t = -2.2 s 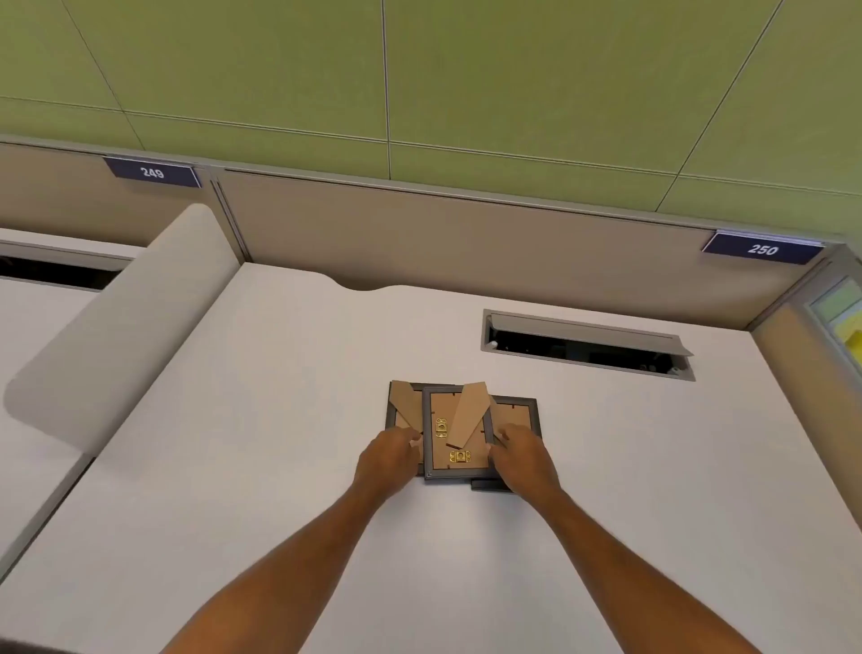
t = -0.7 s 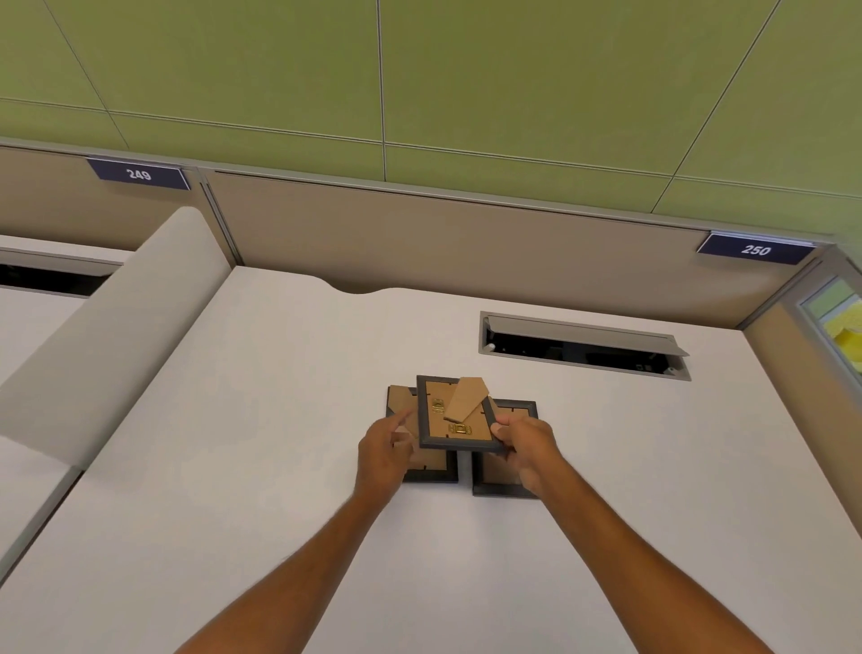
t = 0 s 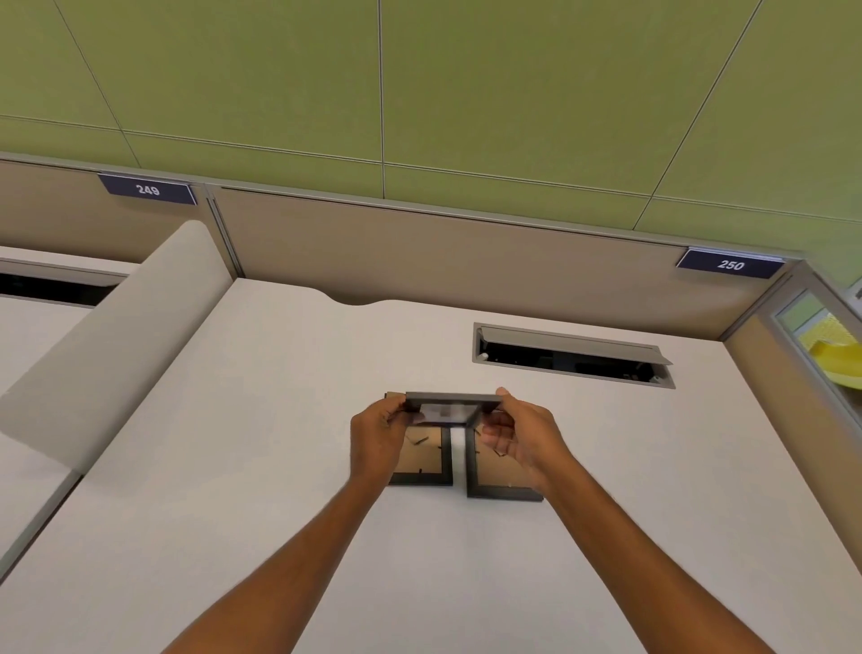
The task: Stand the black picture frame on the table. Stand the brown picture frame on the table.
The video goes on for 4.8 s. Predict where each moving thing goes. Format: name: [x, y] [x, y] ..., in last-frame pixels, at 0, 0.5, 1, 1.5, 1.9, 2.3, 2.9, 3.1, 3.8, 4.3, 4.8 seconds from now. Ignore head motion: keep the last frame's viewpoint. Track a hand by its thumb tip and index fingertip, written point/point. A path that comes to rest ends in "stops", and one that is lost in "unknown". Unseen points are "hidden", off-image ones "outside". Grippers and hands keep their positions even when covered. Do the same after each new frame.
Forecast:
black picture frame with flower print: [451, 409] [458, 426] [496, 456] [583, 459] [635, 439] [622, 417] [614, 415] stops
left hand: [408, 418]/[422, 408] [421, 412]/[427, 408] [461, 426]/[471, 431] [541, 434]/[558, 429] [589, 422]/[599, 413] [578, 407]/[586, 398] [570, 409]/[575, 405] [571, 415]/[570, 407] [482, 467]/[478, 453] [475, 488]/[467, 472] [474, 485]/[466, 461]
right hand: [499, 395]/[487, 407] [504, 410]/[498, 415] [534, 421]/[511, 433] [648, 412]/[599, 420] [699, 398]/[650, 404] [673, 381]/[635, 387] [658, 386]/[630, 388] [665, 388]/[633, 391] [615, 456]/[603, 469] [551, 471]/[546, 491] [552, 473]/[551, 474]

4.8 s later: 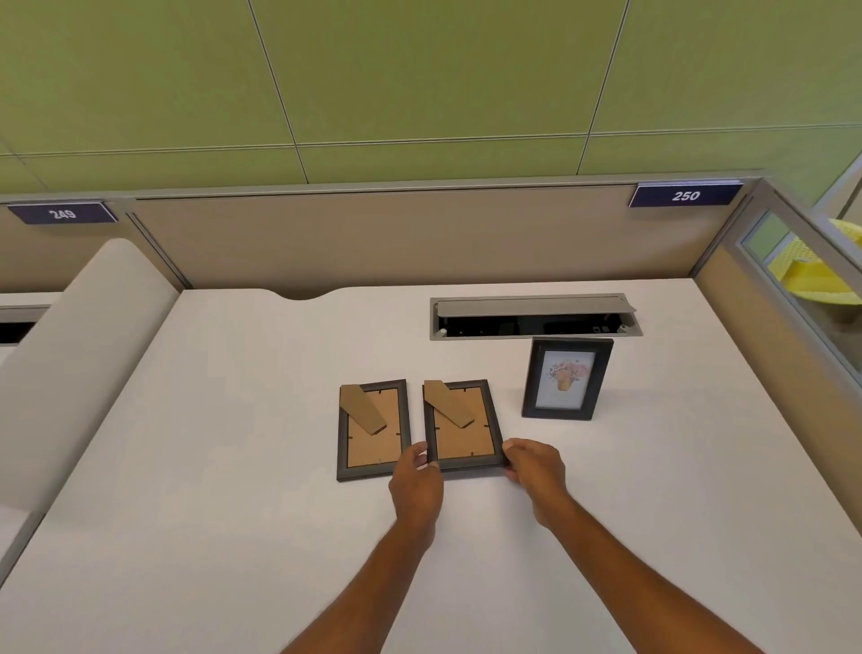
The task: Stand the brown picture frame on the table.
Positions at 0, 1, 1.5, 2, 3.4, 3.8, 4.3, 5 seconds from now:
brown picture frame with birthday print: [462, 425] [462, 409] [466, 411] [475, 419] [469, 394] [465, 379] stops
left hand: [430, 469]/[421, 445] [408, 424]/[425, 402] [422, 403]/[429, 399] [429, 392]/[438, 393] [420, 346]/[445, 368] [425, 327]/[446, 350] [428, 332]/[448, 349] [403, 348]/[419, 366]
right hand: [509, 445]/[508, 446] [508, 409]/[508, 412] [523, 375]/[510, 388] [514, 384]/[501, 393] [507, 362]/[493, 372] [504, 360]/[491, 364] [504, 359]/[491, 363] [496, 395]/[512, 386]

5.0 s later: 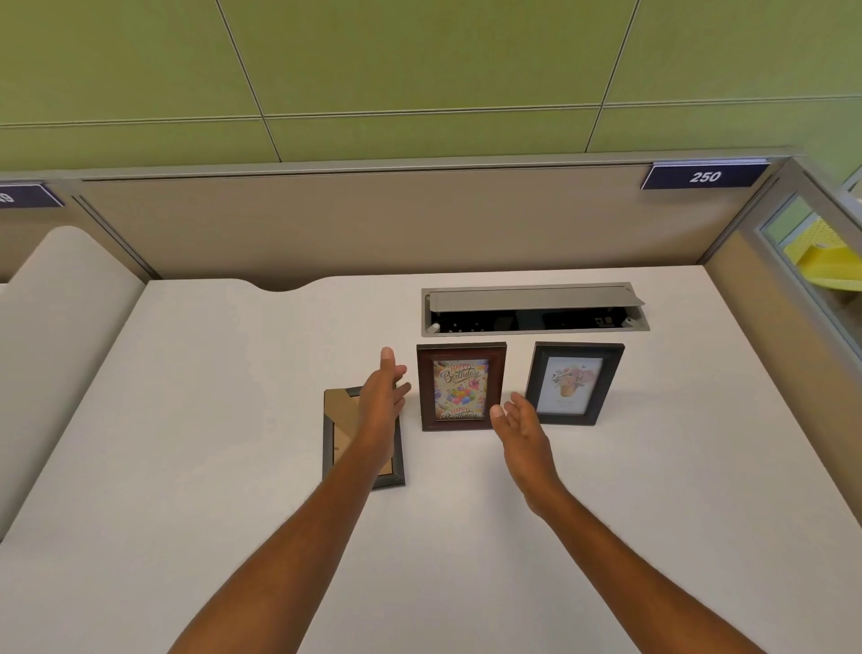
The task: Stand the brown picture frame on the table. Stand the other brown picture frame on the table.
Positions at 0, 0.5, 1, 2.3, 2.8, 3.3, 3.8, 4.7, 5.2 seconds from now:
brown picture frame with donut print: [360, 437] [360, 437] [360, 437] [355, 430] [346, 444] [341, 442] [346, 434] [339, 422] [334, 402]
left hand: [391, 356]/[409, 372] [318, 431]/[332, 446] [315, 473]/[315, 472] [298, 466]/[296, 441] [291, 469]/[301, 448] [301, 448]/[303, 432] [300, 428]/[305, 422] [301, 410]/[308, 407] [263, 361]/[308, 373]
right hand: [494, 407]/[511, 393] [456, 446]/[460, 434] [391, 470]/[408, 455] [390, 452]/[394, 449] [383, 434]/[379, 445] [377, 384]/[363, 422] [387, 380]/[361, 427] [372, 361]/[350, 383] [376, 340]/[349, 368]

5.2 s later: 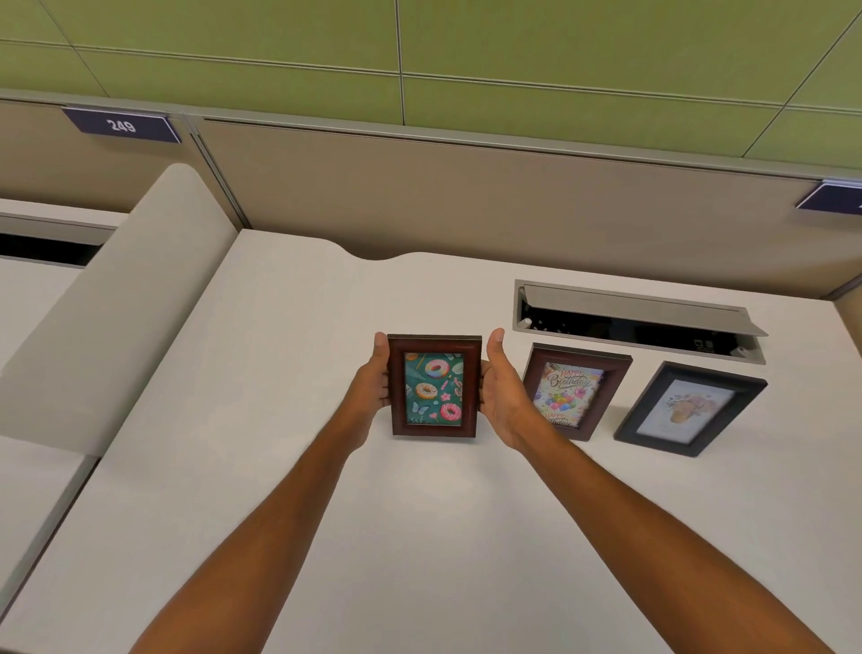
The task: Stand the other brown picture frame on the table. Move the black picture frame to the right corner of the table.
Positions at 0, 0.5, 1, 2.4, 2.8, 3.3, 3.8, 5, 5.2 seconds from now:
black picture frame with flower print: [687, 410] [687, 410] [687, 410] [687, 410] [687, 410] [682, 410] [684, 409] outside [856, 310]
left hand: [381, 335]/[412, 353] [393, 327]/[423, 349] [380, 341]/[401, 355] [642, 453]/[631, 452] [706, 422]/[649, 402] [710, 410]/[649, 395] [698, 410]/[657, 391] outside/[857, 296] outside/[840, 278]
right hand: [495, 332]/[453, 355] [496, 329]/[457, 344] [481, 361]/[468, 366] [767, 460]/[742, 468] [793, 401]/[731, 408] [777, 374]/[710, 381] [792, 369]/[722, 372] outside outside

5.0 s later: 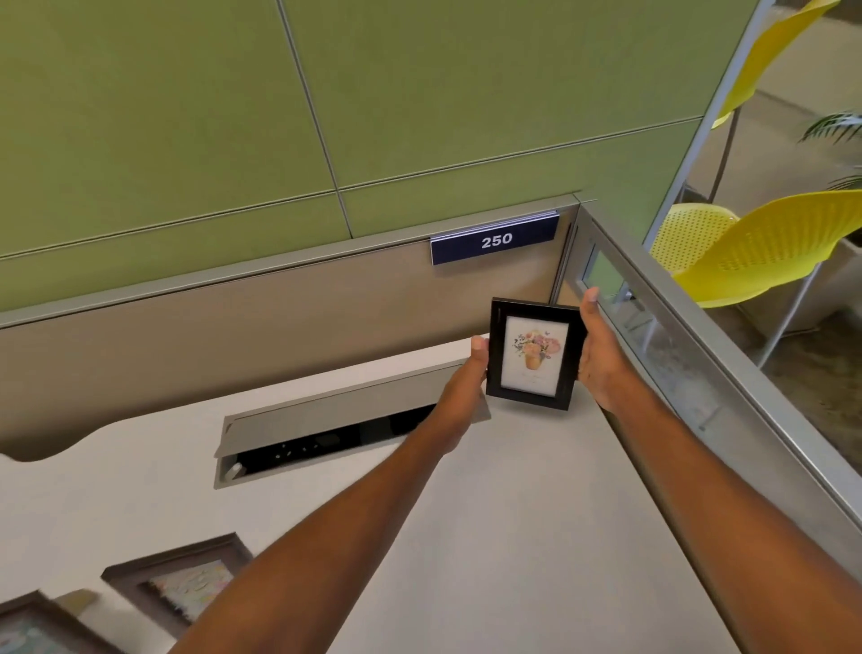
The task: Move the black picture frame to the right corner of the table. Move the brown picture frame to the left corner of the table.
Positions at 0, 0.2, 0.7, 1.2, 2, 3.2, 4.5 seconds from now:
black picture frame with flower print: [533, 355] [535, 337] [531, 336] [533, 338] [526, 341] stops
brown picture frame with donut print: [40, 634] [40, 634] [40, 634] [40, 634] [40, 634] [40, 634] outside
left hand: [485, 338]/[498, 342] [483, 315]/[493, 321] [483, 311]/[495, 319] [483, 313]/[493, 321] [435, 464]/[463, 475] outside outside
right hand: [587, 289]/[541, 309] [585, 274]/[548, 292] [576, 279]/[544, 292] [578, 284]/[553, 296] [531, 418]/[534, 406] outside outside/[10, 611]

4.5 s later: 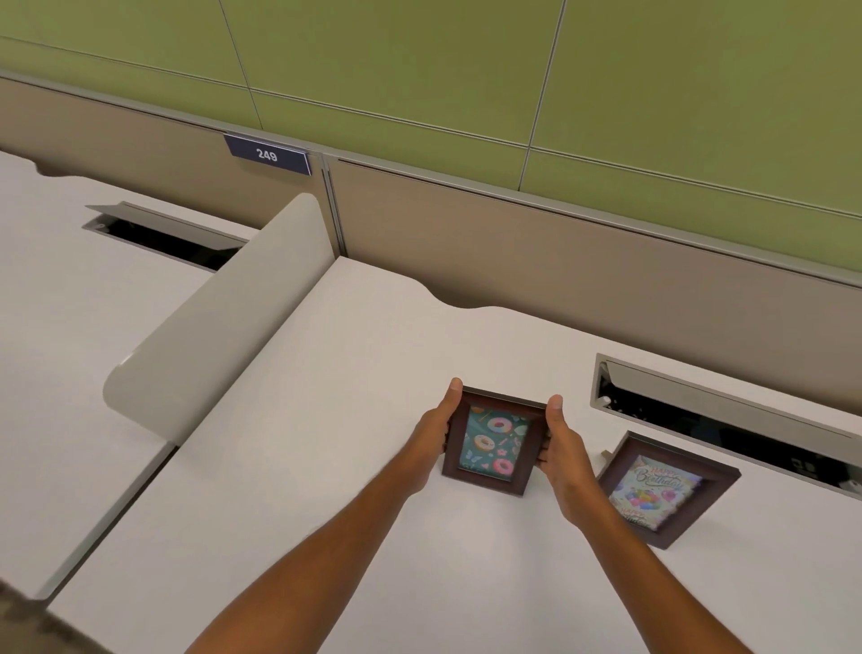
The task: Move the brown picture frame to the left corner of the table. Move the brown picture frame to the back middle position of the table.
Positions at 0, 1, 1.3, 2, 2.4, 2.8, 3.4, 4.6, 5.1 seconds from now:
brown picture frame with birthday print: [656, 491] [656, 491] [656, 491] [656, 491] [656, 491] [656, 491] [656, 491] [657, 497] [619, 442]
brown picture frame with donut print: [493, 441] [369, 288] [356, 270] [352, 261] stops
left hand: [456, 381]/[481, 402] [326, 241]/[352, 258] [316, 229]/[342, 245] [313, 233]/[338, 245] [310, 283]/[320, 295] [368, 340]/[385, 360] [485, 420]/[496, 449] [621, 432]/[653, 453] [588, 381]/[610, 407]
right hand: [548, 395]/[516, 412] [392, 231]/[377, 259] [377, 217]/[363, 245] [379, 212]/[363, 241] [412, 244]/[403, 268] [451, 312]/[434, 336] [565, 442]/[539, 465] [741, 470]/[683, 473] [699, 408]/[642, 417]

